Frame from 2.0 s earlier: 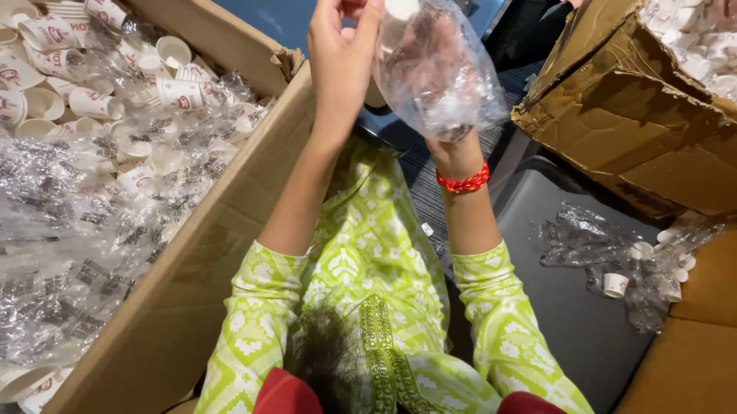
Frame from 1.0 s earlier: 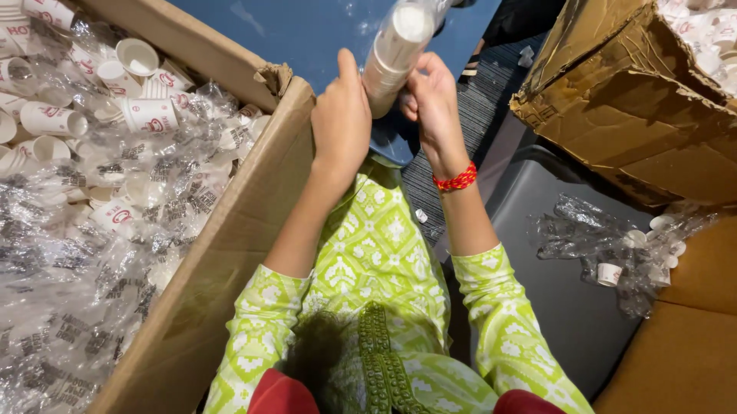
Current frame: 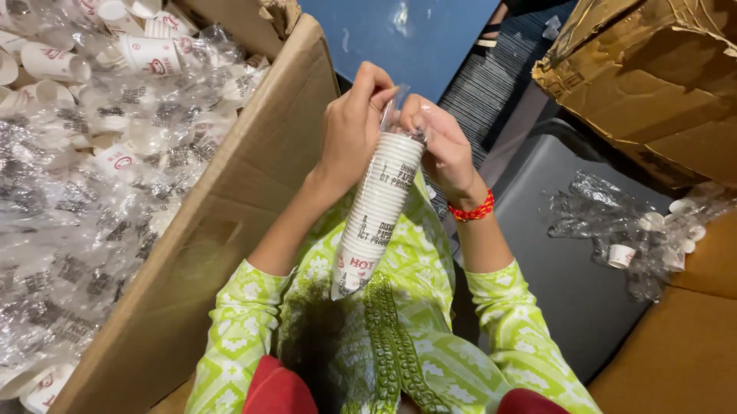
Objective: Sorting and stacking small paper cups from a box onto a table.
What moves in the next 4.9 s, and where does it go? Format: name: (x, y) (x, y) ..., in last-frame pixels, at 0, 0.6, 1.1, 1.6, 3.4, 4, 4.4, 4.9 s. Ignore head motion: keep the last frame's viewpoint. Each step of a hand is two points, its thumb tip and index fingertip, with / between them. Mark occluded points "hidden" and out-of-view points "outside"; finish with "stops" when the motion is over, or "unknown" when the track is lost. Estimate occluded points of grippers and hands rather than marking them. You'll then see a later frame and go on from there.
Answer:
tall stack of white paper cups: (378, 209) (394, 172) (415, 240) (459, 144) hidden hidden hidden hidden
clear printed plastic sleeve: (378, 205) (396, 164) (413, 240) (461, 145) hidden hidden hidden hidden
short stack of white paper cups: hidden hidden hidden hidden hidden hidden outside (378, 44)
left hand: (382, 87)/(378, 85) (407, 192)/(388, 127) (402, 214)/(390, 189) (379, 128)/(369, 108) (135, 33)/(115, 3) unknown
right hand: (423, 120)/(411, 129) (417, 133)/(428, 123) (410, 135)/(400, 138) (389, 141)/(418, 96) outside outside (307, 12)/outside (358, 56)/(383, 13)

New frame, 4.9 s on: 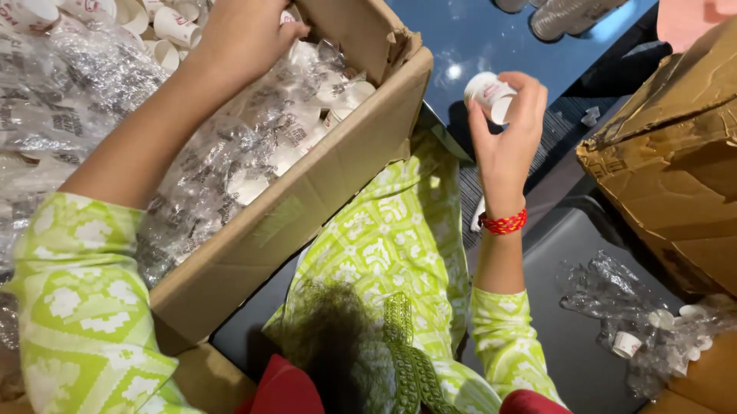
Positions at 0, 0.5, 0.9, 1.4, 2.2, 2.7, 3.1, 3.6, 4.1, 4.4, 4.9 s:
few nested white paper cups: hidden (320, 9) (495, 66) (490, 88) (483, 89) (485, 88) (490, 83) (508, 75) hidden hidden hidden
few nested white paper cups: hidden hidden hidden hidden hidden hidden (300, 93) (429, 142) (533, 68) (538, 75) (538, 75)
left hand: (308, 34)/(298, 6) (377, 49)/(370, 22) (348, 36)/(339, 3) (297, 96)/(307, 65) (271, 99)/(301, 83) (303, 140)/(322, 99) (308, 116)/(311, 101) (398, 102)/(403, 116) (320, 106)/(321, 94) (311, 83)/(309, 85) (411, 144)/(419, 133)
right hand: (472, 100)/(511, 73) (450, 137)/(530, 105) (457, 90)/(498, 59) (464, 97)/(494, 81) (457, 100)/(488, 82) (458, 98)/(491, 81) (464, 95)/(499, 77) (373, 171)/(418, 130) (477, 72)/(508, 58) (474, 89)/(519, 68) (430, 156)/(446, 141)

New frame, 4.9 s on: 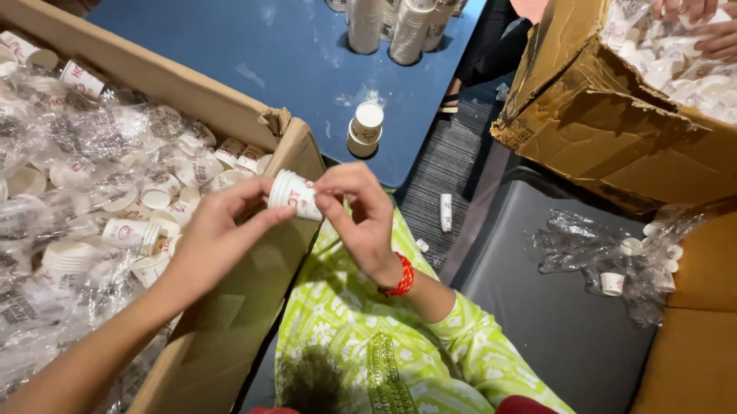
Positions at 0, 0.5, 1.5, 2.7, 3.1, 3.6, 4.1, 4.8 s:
few nested white paper cups: (297, 195) (350, 133) (344, 135) (344, 135) (344, 135) hidden hidden hidden
short stack of white paper cups: hidden hidden hidden (211, 225) (236, 140) (390, 109) (357, 106) hidden
few nested white paper cups: hidden hidden hidden (159, 272) (201, 219) (298, 229) (306, 219) (348, 102)
left hand: (286, 212)/(293, 197) (208, 146)/(215, 141) (240, 255)/(258, 205) (203, 257)/(232, 205) (223, 166)/(234, 129) (302, 204)/(310, 169) (292, 201)/(297, 193) (168, 155)/(176, 155)
right hand: (310, 213)/(315, 196) (344, 134)/(376, 99) (406, 166)/(432, 144) (359, 214)/(358, 211) (310, 244)/(332, 203) (372, 116)/(409, 88) (311, 250)/(353, 215) (347, 112)/(398, 81)

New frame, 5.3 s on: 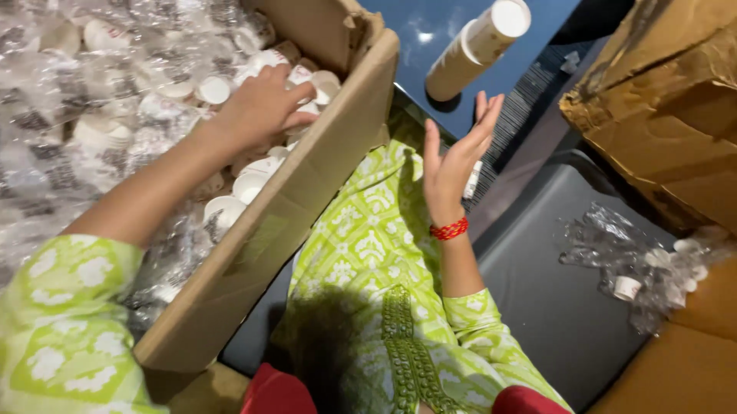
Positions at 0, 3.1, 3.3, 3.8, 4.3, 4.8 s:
clear printed plastic sleeve: hidden hidden hidden (409, 203) (427, 62) outside
right hand: (429, 121)/(500, 98) (467, 180)/(507, 144) (488, 188)/(527, 125) (517, 124)/(519, 117) (538, 60)/(542, 25) (481, 52)/(479, 61)

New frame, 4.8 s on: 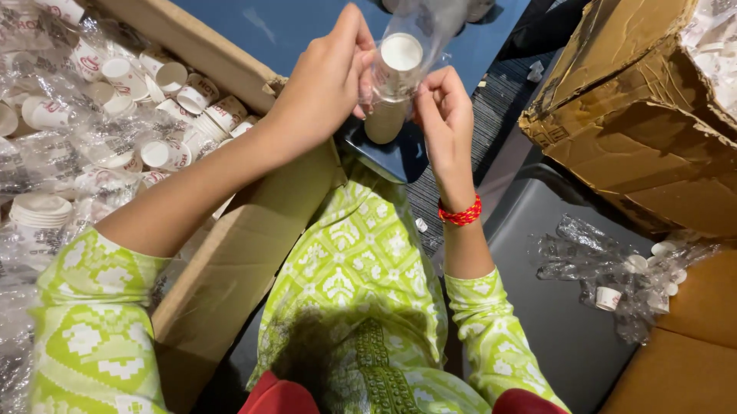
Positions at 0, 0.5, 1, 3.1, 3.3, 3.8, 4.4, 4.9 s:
short stack of white paper cups: (383, 124) (380, 119) (433, 158) (385, 182) (391, 211) (391, 210) (433, 159) (406, 154)
few nested white paper cups: (400, 60) (410, 67) (354, 217) hidden (304, 271) (299, 288) hidden hidden
clear printed plastic sleeve: (415, 40) (405, 70) (374, 200) (394, 176) (358, 239) (355, 245) (410, 161) (393, 155)
left hand: (370, 50)/(367, 49) (359, 102)/(367, 83) (412, 142)/(415, 131) (393, 87)/(414, 101) (394, 76)/(415, 95) (395, 152)/(434, 109) (401, 194)/(444, 122) (392, 182)/(425, 132)
right hand: (420, 86)/(420, 94) (408, 118)/(406, 105) (459, 153)/(447, 139) (397, 199)/(397, 200) (398, 202)/(392, 207) (427, 186)/(424, 190) (510, 144)/(514, 148) (415, 163)/(425, 145)

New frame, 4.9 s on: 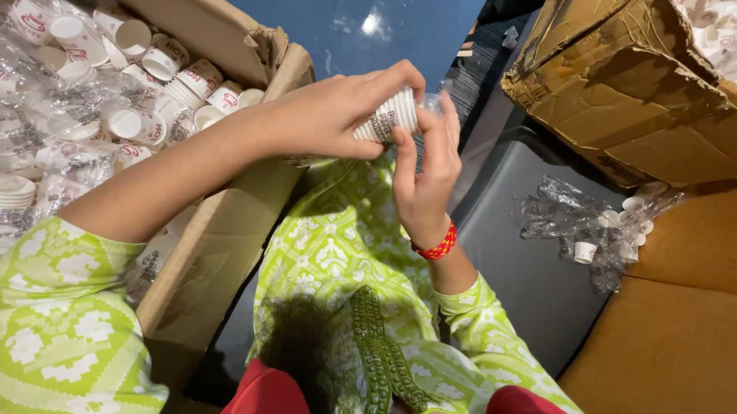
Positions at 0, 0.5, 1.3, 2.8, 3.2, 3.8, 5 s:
short stack of white paper cups: (395, 115) (397, 133) (397, 43) hidden hidden hidden hidden
clear printed plastic sleeve: (380, 120) (410, 196) (411, 19) hidden hidden hidden hidden
left hand: (379, 150)/(413, 92) (400, 127)/(387, 132) (378, 31)/(355, 15) unknown
right hand: (403, 128)/(414, 107) (424, 119)/(403, 122) (374, 47)/(410, 10) (341, 10)/(350, 9) (348, 29)/(346, 23) (336, 26)/(335, 21) (331, 16)/(336, 14)

